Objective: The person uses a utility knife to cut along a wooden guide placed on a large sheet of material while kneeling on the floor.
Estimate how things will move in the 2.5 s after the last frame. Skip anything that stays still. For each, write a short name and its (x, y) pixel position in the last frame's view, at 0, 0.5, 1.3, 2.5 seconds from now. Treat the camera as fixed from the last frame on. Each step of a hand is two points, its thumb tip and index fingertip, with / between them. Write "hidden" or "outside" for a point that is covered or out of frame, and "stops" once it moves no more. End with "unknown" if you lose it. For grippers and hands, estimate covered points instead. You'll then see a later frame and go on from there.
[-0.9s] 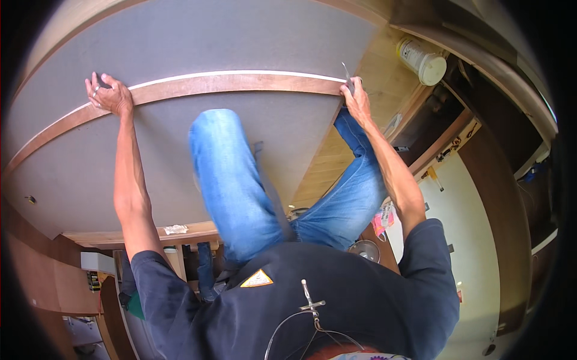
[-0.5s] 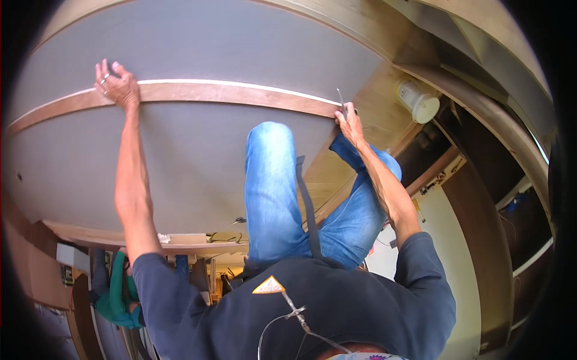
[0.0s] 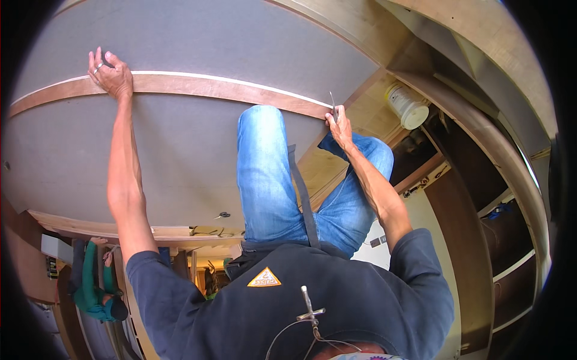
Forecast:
utility knife: (334, 107) (329, 94) (238, 80) (176, 70)
long wooden guide strip: (185, 85) (138, 88) (148, 82) (148, 82)
left hand: (110, 52)/(100, 47) (87, 96)/(79, 97) (100, 85)/(91, 86) (106, 83)/(93, 83)
right hand: (328, 114)/(333, 112) (325, 99)/(333, 90) (252, 83)/(252, 76) (190, 71)/(188, 64)

